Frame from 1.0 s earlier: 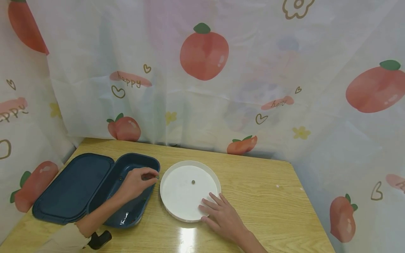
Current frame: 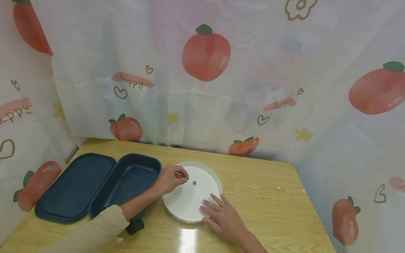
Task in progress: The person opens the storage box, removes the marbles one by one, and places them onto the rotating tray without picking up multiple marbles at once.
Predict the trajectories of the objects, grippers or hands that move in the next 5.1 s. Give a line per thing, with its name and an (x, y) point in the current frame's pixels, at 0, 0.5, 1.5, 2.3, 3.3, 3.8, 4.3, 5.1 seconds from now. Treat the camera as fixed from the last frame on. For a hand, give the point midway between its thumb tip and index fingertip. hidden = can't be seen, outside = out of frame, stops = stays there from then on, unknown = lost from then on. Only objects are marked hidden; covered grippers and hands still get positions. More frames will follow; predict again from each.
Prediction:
left hand: (195, 178) (198, 179) (198, 183) (198, 184) (197, 183) (200, 175) (184, 172) (155, 187)

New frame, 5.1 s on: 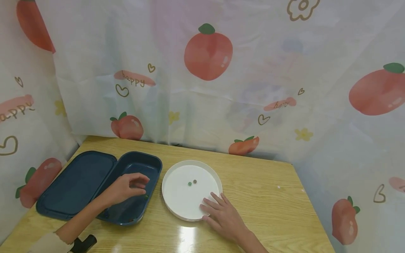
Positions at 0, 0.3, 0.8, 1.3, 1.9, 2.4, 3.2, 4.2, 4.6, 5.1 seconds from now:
yellow glass marble: (146, 195) (146, 195) (146, 195) (146, 195) (147, 195) (146, 190) (162, 169) (189, 169) (191, 172) (191, 175)
left hand: (156, 185) (156, 190) (157, 194) (156, 196) (156, 196) (156, 190) (170, 169) (197, 170) (198, 172) (198, 175)

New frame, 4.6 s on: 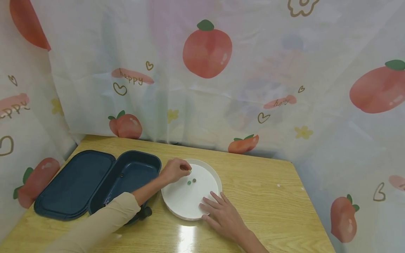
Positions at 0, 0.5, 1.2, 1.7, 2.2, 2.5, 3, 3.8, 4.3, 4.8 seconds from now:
left hand: (198, 171) (198, 174) (198, 176) (199, 176) (199, 176) (198, 174) (199, 171) (181, 171) (159, 180) (152, 195)

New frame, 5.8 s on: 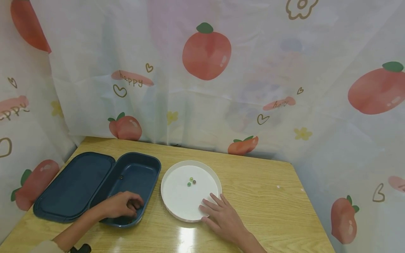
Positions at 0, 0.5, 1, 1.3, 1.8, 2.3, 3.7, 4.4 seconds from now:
green glass marble: hidden (138, 212) (136, 214) (136, 214) (136, 213) (139, 196) (176, 174) (187, 175)
left hand: (149, 211) (146, 215) (142, 219) (142, 219) (143, 217) (149, 198) (184, 174) (195, 175)

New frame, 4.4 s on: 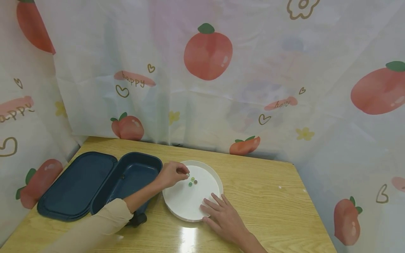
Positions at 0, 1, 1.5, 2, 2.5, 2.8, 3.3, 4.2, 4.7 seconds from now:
left hand: (196, 175) (198, 178) (197, 178) (197, 179) (197, 179) (197, 178) (197, 177) (195, 172) (171, 176)

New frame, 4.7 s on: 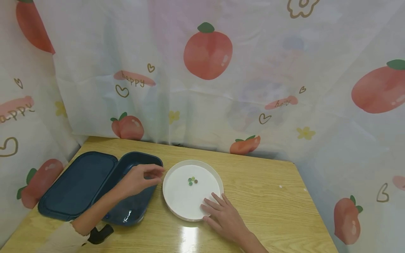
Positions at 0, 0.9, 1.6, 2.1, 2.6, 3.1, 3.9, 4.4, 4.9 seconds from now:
red-orange glass marble: hidden hidden hidden (138, 213) (138, 212) (140, 206) (153, 183) (171, 174) (182, 169)
left hand: (171, 175) (145, 210) (144, 218) (146, 218) (146, 218) (149, 209) (162, 183) (179, 175) (190, 170)

